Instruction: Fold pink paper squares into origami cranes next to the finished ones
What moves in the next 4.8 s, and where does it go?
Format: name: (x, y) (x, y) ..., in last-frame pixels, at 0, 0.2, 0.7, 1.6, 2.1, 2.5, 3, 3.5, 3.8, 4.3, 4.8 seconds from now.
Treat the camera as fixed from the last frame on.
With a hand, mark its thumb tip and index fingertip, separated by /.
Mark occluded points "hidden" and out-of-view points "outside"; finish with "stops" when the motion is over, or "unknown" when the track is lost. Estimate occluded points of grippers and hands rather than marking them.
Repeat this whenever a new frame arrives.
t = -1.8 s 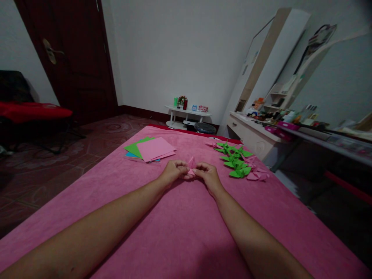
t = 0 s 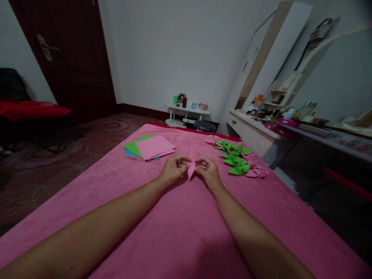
left hand: (191, 167)/(191, 162) (191, 167)/(191, 162) (192, 167)/(189, 162) (193, 167)/(189, 173) (192, 163)/(192, 170) (193, 168)/(192, 167) (192, 168)/(190, 166) (191, 169)/(192, 164) (191, 168)/(191, 162) (191, 165)/(189, 158) (191, 169)/(192, 166)
right hand: (195, 168)/(198, 162) (196, 165)/(196, 165) (195, 166)/(197, 168) (193, 168)/(195, 170) (192, 167)/(192, 162) (195, 166)/(194, 166) (193, 168)/(194, 165) (193, 167)/(194, 161) (192, 168)/(194, 160) (192, 168)/(194, 164) (192, 168)/(194, 165)

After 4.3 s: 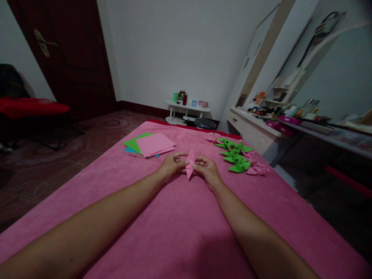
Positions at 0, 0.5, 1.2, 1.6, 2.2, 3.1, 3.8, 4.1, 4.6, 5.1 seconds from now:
pink origami crane: (190, 165) (191, 166) (191, 168) (191, 168) (190, 168) (190, 167) (191, 166) (191, 167) (196, 160) (196, 160)
left hand: (192, 162)/(189, 155) (192, 166)/(192, 164) (191, 168)/(191, 165) (192, 168)/(193, 166) (192, 168)/(190, 163) (192, 169)/(190, 164) (193, 165)/(191, 167) (193, 166)/(188, 166) (195, 164)/(192, 167) (192, 161)/(189, 157)
right hand: (193, 166)/(195, 161) (193, 166)/(195, 162) (196, 168)/(194, 166) (194, 165)/(194, 166) (194, 165)/(195, 163) (192, 167)/(196, 161) (194, 166)/(199, 160) (191, 169)/(197, 161) (197, 161)/(203, 155) (198, 161)/(200, 159)

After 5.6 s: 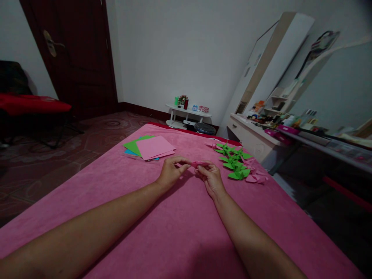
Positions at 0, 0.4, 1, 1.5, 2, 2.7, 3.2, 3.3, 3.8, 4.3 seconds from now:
left hand: (189, 165)/(191, 165) (190, 166)/(191, 164) (192, 167)/(191, 171) (189, 169)/(191, 170) (187, 169)/(189, 169) (190, 170)/(188, 172) (191, 172)/(187, 165) (194, 175)/(190, 169) (194, 171)/(186, 162) (196, 169)/(188, 172)
right hand: (198, 166)/(201, 163) (198, 166)/(199, 163) (199, 165)/(200, 166) (198, 165)/(199, 168) (197, 166)/(198, 170) (196, 166)/(198, 170) (197, 165)/(198, 168) (197, 164)/(199, 167) (192, 166)/(195, 172) (188, 174)/(191, 177)

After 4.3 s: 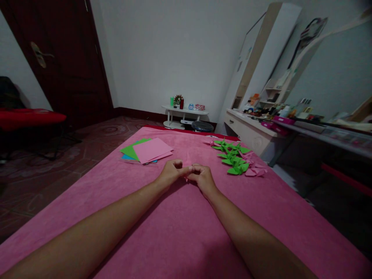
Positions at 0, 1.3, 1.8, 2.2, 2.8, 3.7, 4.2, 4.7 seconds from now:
pink origami crane: (188, 165) (181, 170) (190, 159) (186, 164) (186, 165) (188, 169) (188, 172) (187, 173)
left hand: (193, 168)/(186, 172) (183, 158)/(178, 173) (190, 165)/(186, 167) (185, 165)/(183, 166) (182, 165)/(180, 169) (183, 165)/(175, 171) (180, 170)/(175, 175) (180, 171)/(175, 175)
right hand: (186, 174)/(189, 177) (179, 177)/(185, 179) (187, 169)/(193, 172) (195, 162)/(191, 164) (194, 165)/(194, 164) (197, 167)/(201, 171) (197, 171)/(200, 175) (196, 172)/(200, 176)

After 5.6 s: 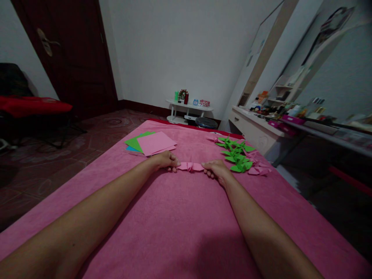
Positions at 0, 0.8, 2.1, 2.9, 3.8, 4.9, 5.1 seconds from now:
pink origami crane: (190, 167) (191, 164) (192, 155) (193, 155) (194, 159) (195, 156) (191, 150)
left hand: (183, 166)/(179, 168) (181, 162)/(177, 164) (189, 152)/(185, 157) (187, 155)/(187, 151) (189, 154)/(187, 163) (193, 157)/(194, 162) (190, 155)/(192, 157)

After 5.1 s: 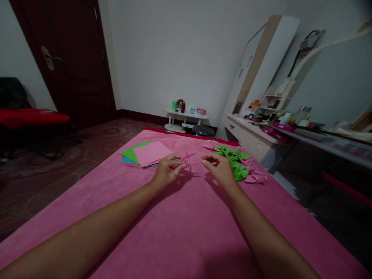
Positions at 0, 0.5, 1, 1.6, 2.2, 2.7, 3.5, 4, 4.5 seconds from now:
pink origami crane: (186, 160) (189, 162) (189, 162) (189, 162) (189, 161) (189, 163) (188, 175) (191, 176) (188, 173)
left hand: (185, 166)/(188, 167) (185, 170)/(189, 169) (185, 171)/(189, 169) (185, 170)/(188, 168) (185, 168)/(188, 167) (187, 165)/(189, 170) (186, 169)/(184, 164) (193, 177)/(194, 175) (192, 173)/(191, 175)
right hand: (203, 161)/(203, 160) (200, 168)/(198, 167) (200, 167)/(199, 166) (202, 166)/(201, 167) (201, 167)/(200, 167) (200, 163)/(199, 165) (201, 171)/(200, 173) (199, 174)/(198, 176) (197, 172)/(195, 172)

